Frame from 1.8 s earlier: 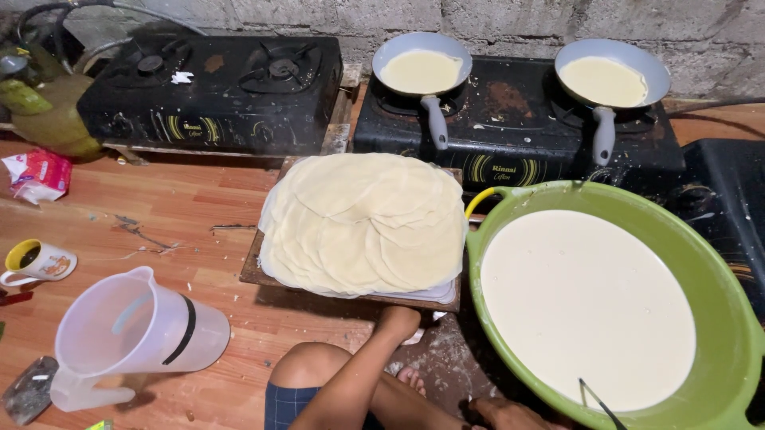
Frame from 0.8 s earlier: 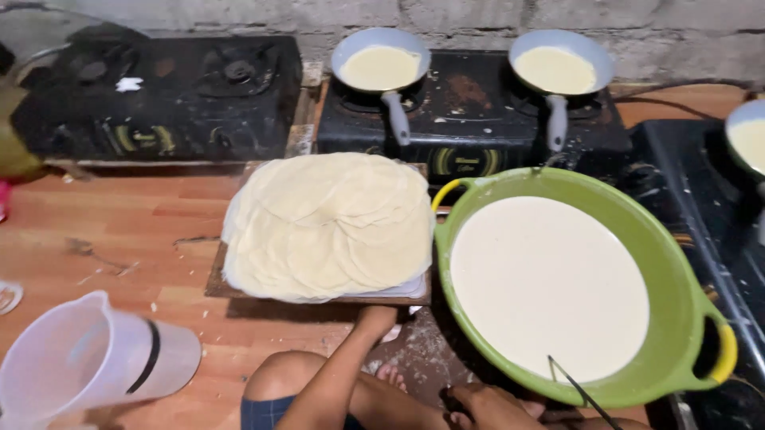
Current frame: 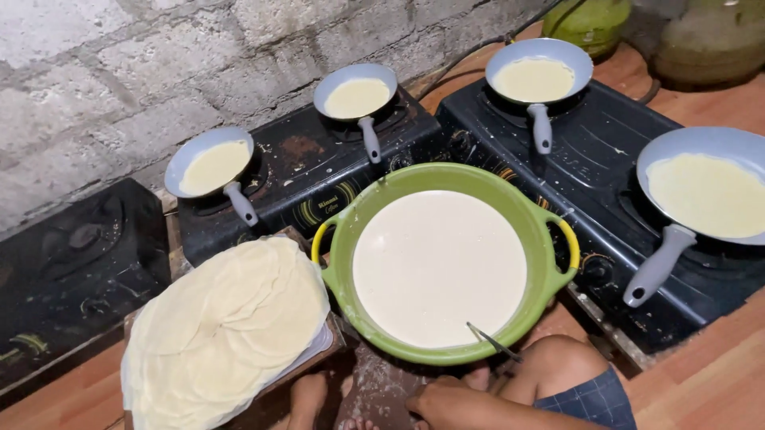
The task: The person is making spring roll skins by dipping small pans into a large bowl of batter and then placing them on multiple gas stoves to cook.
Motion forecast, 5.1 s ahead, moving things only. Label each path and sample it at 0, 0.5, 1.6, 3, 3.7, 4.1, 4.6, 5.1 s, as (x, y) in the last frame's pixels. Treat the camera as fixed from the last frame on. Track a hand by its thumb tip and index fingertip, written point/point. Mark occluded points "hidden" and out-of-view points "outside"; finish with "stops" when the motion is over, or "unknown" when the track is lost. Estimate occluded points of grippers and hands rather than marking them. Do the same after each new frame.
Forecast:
left hand: (327, 369)/(326, 375) (328, 376)/(330, 381) (333, 364)/(339, 380) (342, 370)/(344, 374) (335, 364)/(332, 378) (328, 367)/(330, 374) stops
right hand: (423, 428)/(420, 413) (423, 426)/(424, 412) (406, 427)/(403, 416) (416, 419)/(401, 402) stops

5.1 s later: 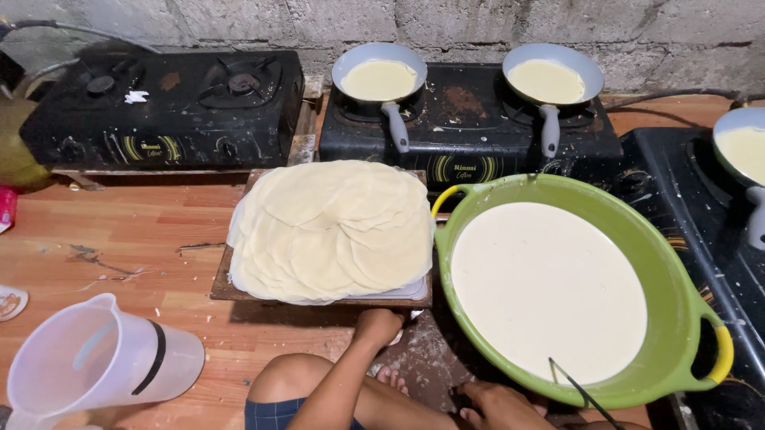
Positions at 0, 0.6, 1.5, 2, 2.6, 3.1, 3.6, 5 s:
grey-blue frying pan: outside outside outside outside outside outside outside (253, 252)
left hand: (402, 315)/(396, 322) (395, 318)/(392, 328) (395, 316)/(393, 326) (398, 314)/(389, 324) (407, 321)/(397, 329) (402, 323)/(397, 324) (394, 333)/(399, 343) (405, 349)/(410, 342)
right hand: (463, 415)/(458, 390) (466, 414)/(458, 387) (466, 413)/(459, 388) (485, 420)/(479, 399) unknown

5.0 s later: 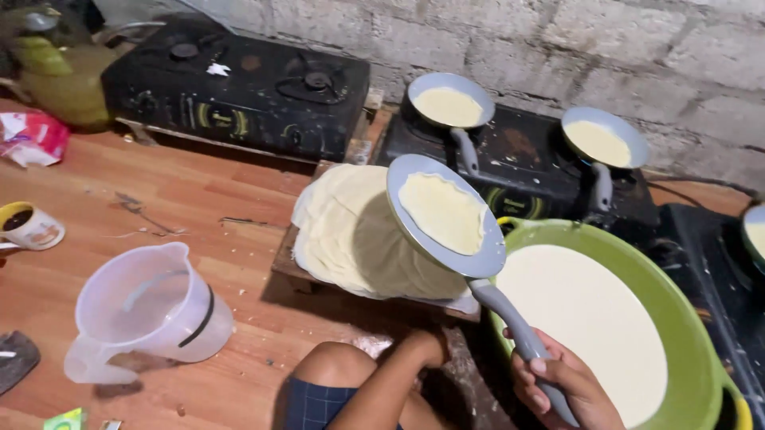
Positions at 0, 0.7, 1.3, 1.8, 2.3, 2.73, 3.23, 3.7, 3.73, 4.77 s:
grey-blue frying pan: (449, 222) (466, 143) outside outside outside stops
grey-blue frying pan: (755, 236) (755, 236) (755, 236) (755, 236) (755, 236) outside (559, 175) (444, 100) (434, 108) outside
left hand: (444, 357)/(445, 352) (436, 346)/(436, 351) (447, 357)/(444, 355) (448, 351)/(447, 349) (445, 342)/(444, 342) (453, 334)/(441, 332) (445, 341)/(436, 342) (440, 347)/(431, 341) (440, 346)/(431, 341) unknown
right hand: (529, 365)/(506, 340) (520, 291)/(533, 260) outside outside outside (750, 292)/(755, 295) (633, 298)/(623, 291) (488, 259)/(495, 221) (489, 266)/(490, 227) outside

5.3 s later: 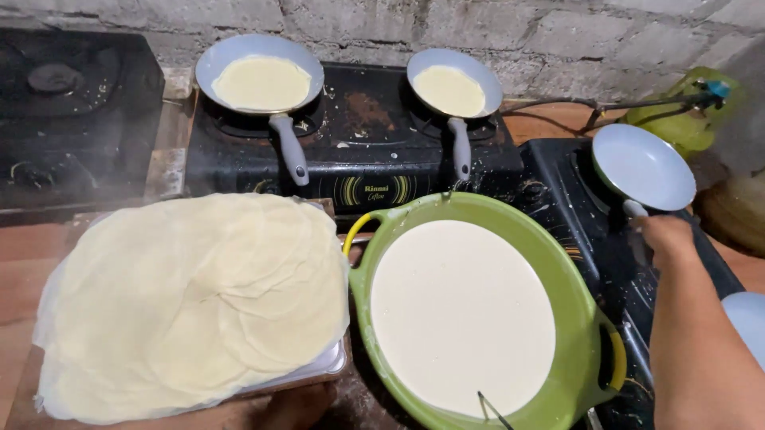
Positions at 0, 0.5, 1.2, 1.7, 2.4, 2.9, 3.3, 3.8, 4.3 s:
grey-blue frying pan: (643, 171) (626, 164) stops
grey-blue frying pan: (454, 87) (457, 94) (329, 128) (306, 109) (459, 90) stops
grey-blue frying pan: (261, 79) (261, 79) (261, 79) (261, 79) (261, 79) (267, 74) (286, 122) (324, 158) (335, 89)
right hand: (630, 219)/(641, 227) (448, 160)/(454, 156) (423, 353)/(426, 342) (395, 315)/(405, 274) (466, 146)/(469, 152) (273, 154)/(287, 139) (322, 257)/(328, 250) outside/(406, 388) (367, 311)/(383, 259)

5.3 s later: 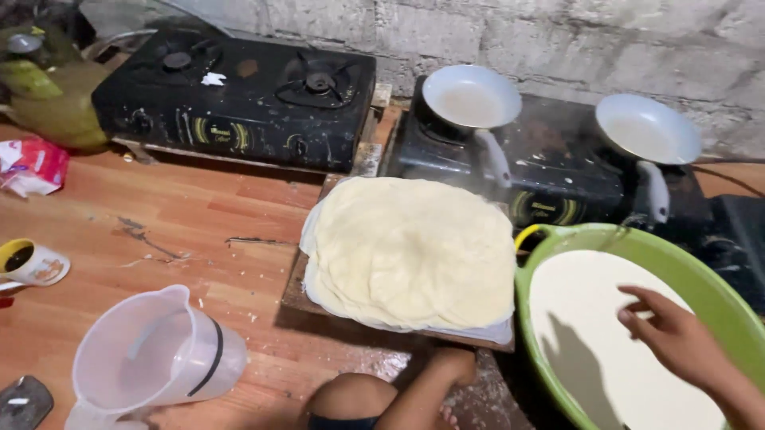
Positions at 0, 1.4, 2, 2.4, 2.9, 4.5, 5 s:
grey-blue frying pan: hidden outside (753, 267) (626, 305) (734, 418) (694, 270) outside
metal ladle with black handle: hidden (603, 371) outside outside outside outside outside
left hand: (468, 371)/(461, 373) outside outside/(682, 407) outside outside outside/(622, 403) outside
right hand: (624, 316)/(618, 293) outside outside outside outside outside outside

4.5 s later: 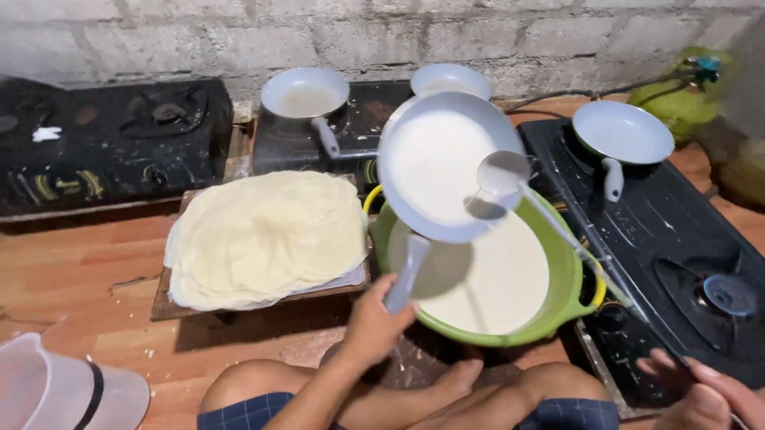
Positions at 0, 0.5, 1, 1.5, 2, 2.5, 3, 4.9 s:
grey-blue frying pan: (448, 174) (626, 225) outside (743, 284) stops
grey-blue frying pan: (622, 135) (622, 135) (622, 135) (632, 138) (553, 102) (389, 175) (443, 268) (465, 180)
metal ladle with black handle: (580, 251) (523, 315) (504, 292) (477, 263) (522, 285) (536, 298) (531, 280) (568, 237)
left hand: (414, 306)/(406, 281) (555, 290)/(553, 277) (708, 332)/(695, 322) (645, 176)/(628, 174) (537, 182)/(528, 185) (376, 292)/(372, 284) (403, 353)/(400, 347) (425, 287)/(413, 267)
right hand: (712, 395)/(686, 362) (547, 336)/(537, 329) (538, 334)/(546, 349) (551, 327)/(535, 324) (563, 334)/(554, 323) (600, 309)/(591, 308) (624, 296)/(612, 293) (672, 330)/(633, 327)

